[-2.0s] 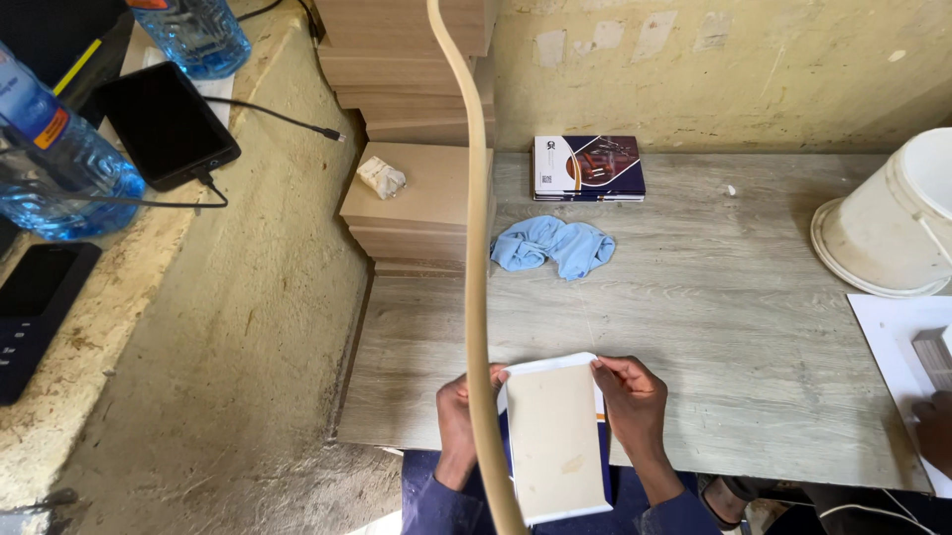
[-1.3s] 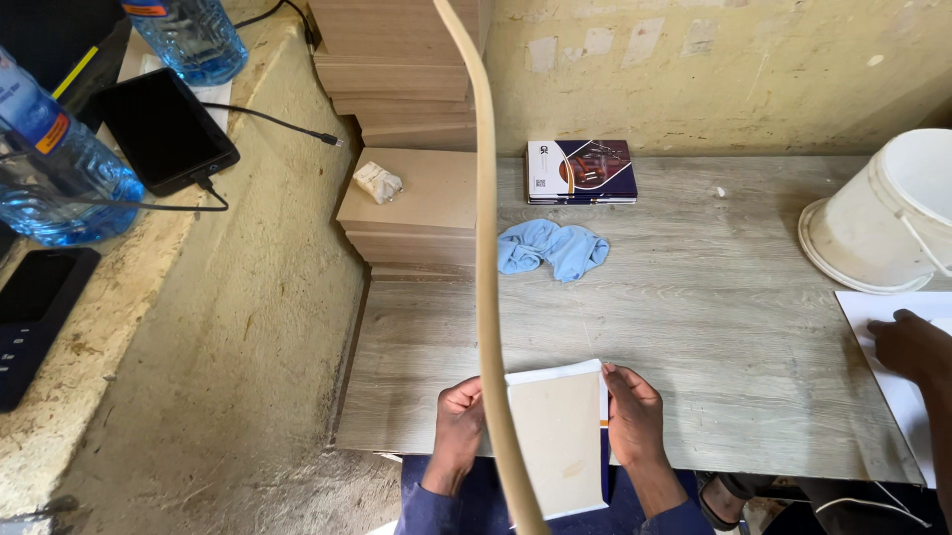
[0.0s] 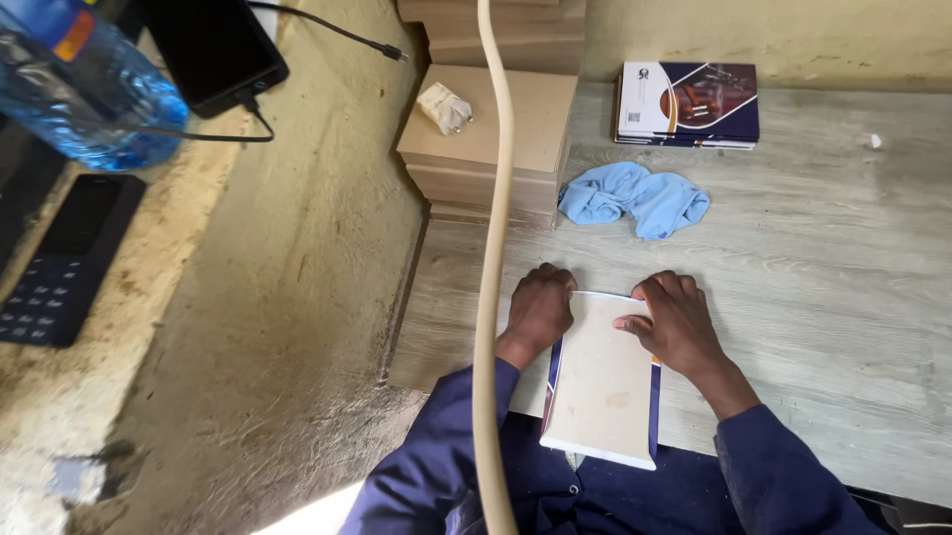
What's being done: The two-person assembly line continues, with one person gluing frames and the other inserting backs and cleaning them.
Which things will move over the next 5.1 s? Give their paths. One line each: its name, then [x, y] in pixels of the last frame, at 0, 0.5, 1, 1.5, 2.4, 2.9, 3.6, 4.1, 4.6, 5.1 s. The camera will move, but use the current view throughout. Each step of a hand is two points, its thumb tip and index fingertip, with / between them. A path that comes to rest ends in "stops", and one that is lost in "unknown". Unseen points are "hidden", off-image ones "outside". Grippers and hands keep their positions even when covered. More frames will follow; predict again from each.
cardboard panel with navy and white paper border: [602, 379] [625, 416] [628, 417] [623, 423] [606, 458] [619, 432] [610, 431] [613, 432] stops
light blue cloth: [634, 198] [636, 194] [613, 267] [590, 265] [591, 226] stops
left hand: [567, 311]/[576, 299] [634, 367]/[636, 335] [620, 371]/[623, 356] [627, 377]/[626, 363] [593, 474]/[575, 432] [575, 426]/[581, 372] [554, 371]/[586, 358] [568, 384]/[571, 368] [569, 378]/[571, 365] [566, 379]/[569, 355]
right hand: [624, 333]/[640, 309] [656, 254]/[652, 243] [643, 351]/[654, 360] [610, 335]/[618, 340] [665, 398]/[651, 385] [680, 387]/[674, 379] [677, 387]/[675, 416] [678, 387]/[680, 374] [687, 394]/[680, 392] [690, 392]/[682, 403]

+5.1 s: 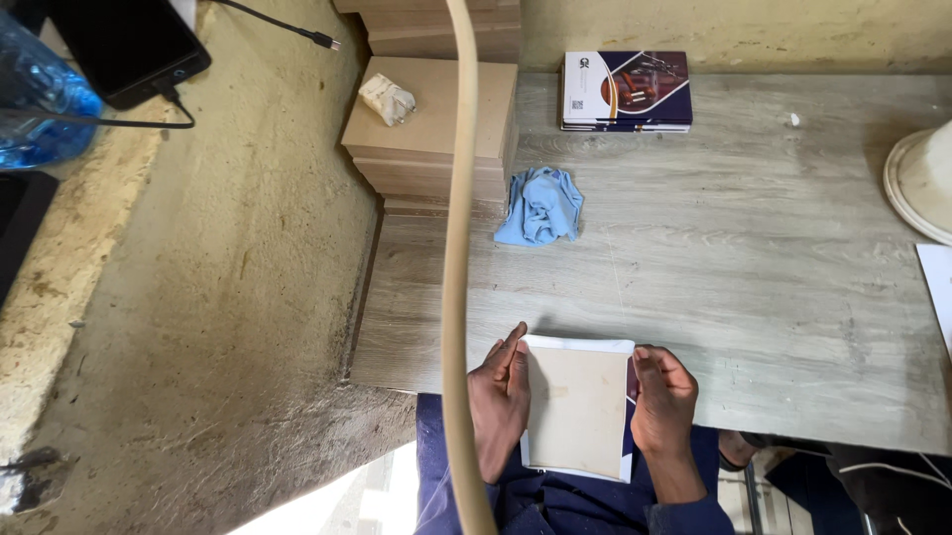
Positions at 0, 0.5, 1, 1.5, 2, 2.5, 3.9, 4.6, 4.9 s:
cardboard panel with navy and white paper border: [577, 409] [579, 413] [578, 415] [575, 410] [575, 406] [573, 399] [574, 409] [568, 354] [563, 361]
left hand: [524, 358]/[527, 336] [522, 367]/[547, 349] [524, 368]/[548, 356] [539, 363]/[520, 388] [536, 360]/[517, 386] [534, 354]/[545, 357] [527, 358]/[534, 361] [519, 289]/[526, 287] [526, 294]/[533, 291]
right hand: [643, 363]/[636, 373] [650, 366]/[647, 375] [649, 368]/[647, 376] [649, 364]/[638, 391] [649, 358]/[640, 386] [649, 356]/[636, 386] [642, 360]/[637, 388] [611, 293]/[604, 288] [564, 323]/[581, 294]

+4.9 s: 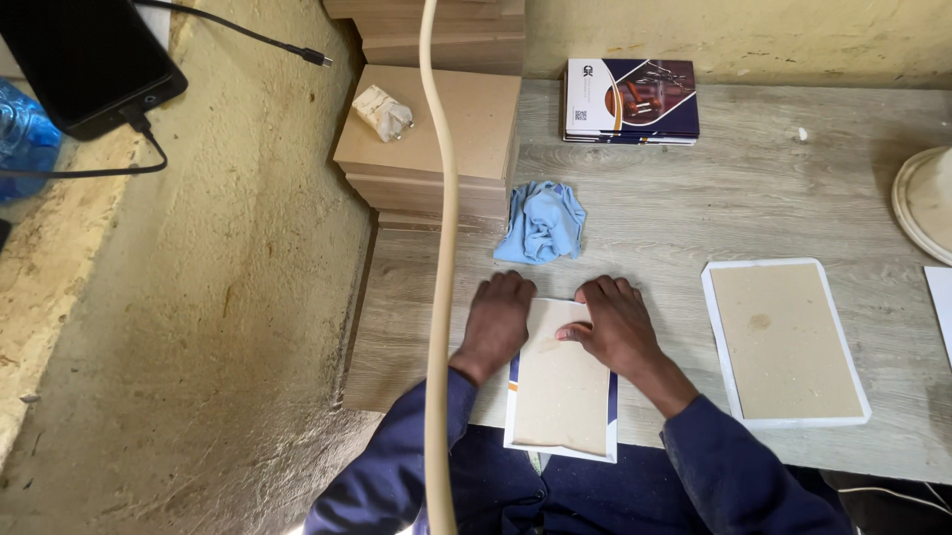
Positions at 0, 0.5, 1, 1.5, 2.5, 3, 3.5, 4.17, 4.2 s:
cardboard panel with navy and white paper border: [562, 379] [565, 388] [569, 392] [564, 389] [570, 378] [581, 387] [587, 388] [642, 91] [643, 89]
light blue cloth: [541, 224] [540, 223] [528, 267] [541, 279] [499, 275] stops
left hand: [525, 309]/[531, 306] [547, 349]/[556, 319] [546, 351]/[554, 328] [544, 348]/[541, 348] [555, 478]/[554, 473] [565, 457]/[569, 461] [544, 466]/[554, 482] [517, 350]/[510, 370] [515, 350]/[508, 371]
right hand: [563, 339]/[581, 308] [554, 271]/[544, 261] [570, 320]/[565, 312] [594, 328]/[594, 318] [598, 483]/[595, 470] [580, 466]/[576, 460] [627, 465]/[588, 483] [622, 117]/[614, 134] [619, 115]/[607, 135]

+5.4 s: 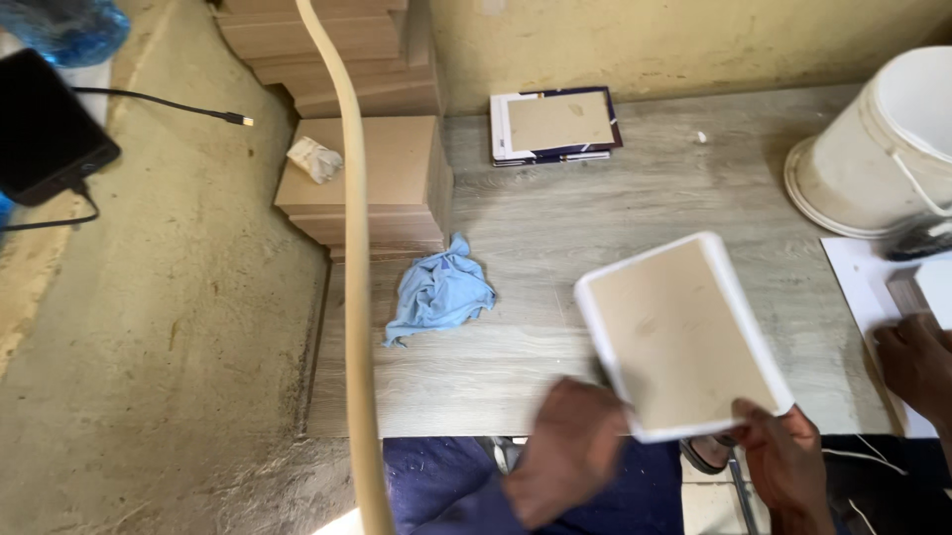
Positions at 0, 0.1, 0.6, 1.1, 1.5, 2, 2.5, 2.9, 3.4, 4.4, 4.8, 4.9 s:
cardboard panel with white paper border: [681, 337] [623, 378] [524, 383] [533, 375] [534, 381] [527, 379] [533, 379] [527, 378] [528, 376] [521, 377] stops
light blue cloth: [442, 291] [442, 291] [442, 291] [442, 291] [442, 291] [442, 291] [442, 291] [442, 291] [500, 295] [465, 301] [477, 340] [504, 283]
left hand: [609, 419]/[623, 436] [497, 374]/[496, 366] [480, 367]/[462, 348] [482, 353]/[467, 330] [507, 354]/[498, 329] [514, 367]/[505, 332] [528, 370]/[516, 332] [518, 364]/[521, 327] [510, 368]/[517, 338] [446, 384]/[467, 344] [533, 416]/[519, 421] [573, 465]/[551, 508]
right hand: [746, 410]/[746, 416] [706, 421]/[704, 416] [585, 369]/[577, 353] [575, 354]/[584, 326] [513, 360]/[513, 330] [528, 371]/[516, 354] [530, 373]/[537, 340] [543, 342]/[546, 339] [584, 336]/[590, 340] [511, 315]/[505, 309] [530, 260]/[528, 285] [552, 204]/[546, 228]

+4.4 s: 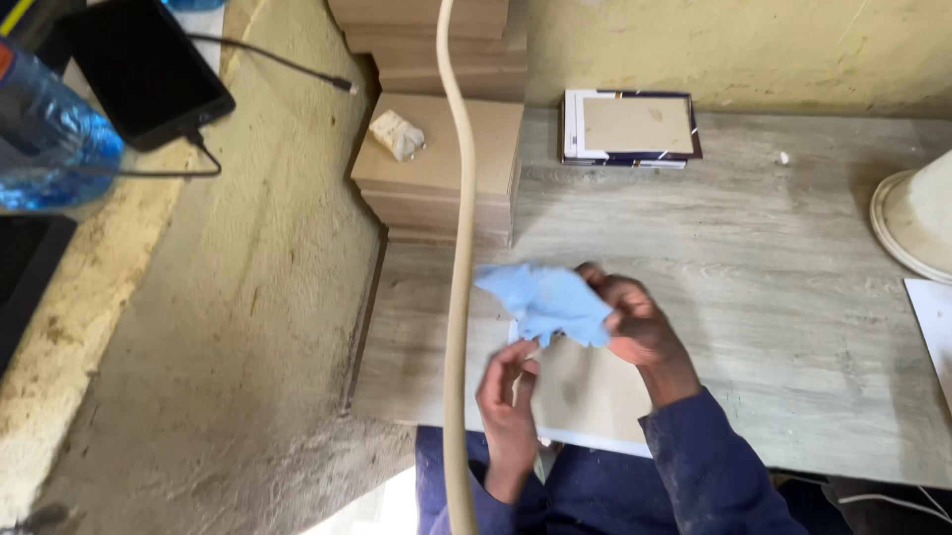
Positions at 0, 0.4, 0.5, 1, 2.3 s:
cardboard panel with white paper border: [588, 383] [588, 383] [588, 383] [569, 441] [571, 383]
light blue cloth: [552, 302] [562, 345] [601, 290] [571, 242] [571, 242]
left hand: [520, 383]/[537, 344] [625, 434]/[600, 434] [651, 488]/[619, 527] [574, 480]/[546, 468] [549, 362]/[550, 335]
right hand: [590, 322]/[582, 314] [619, 268]/[610, 293] [654, 213]/[641, 236] [601, 388]/[604, 387] [559, 358]/[566, 330]

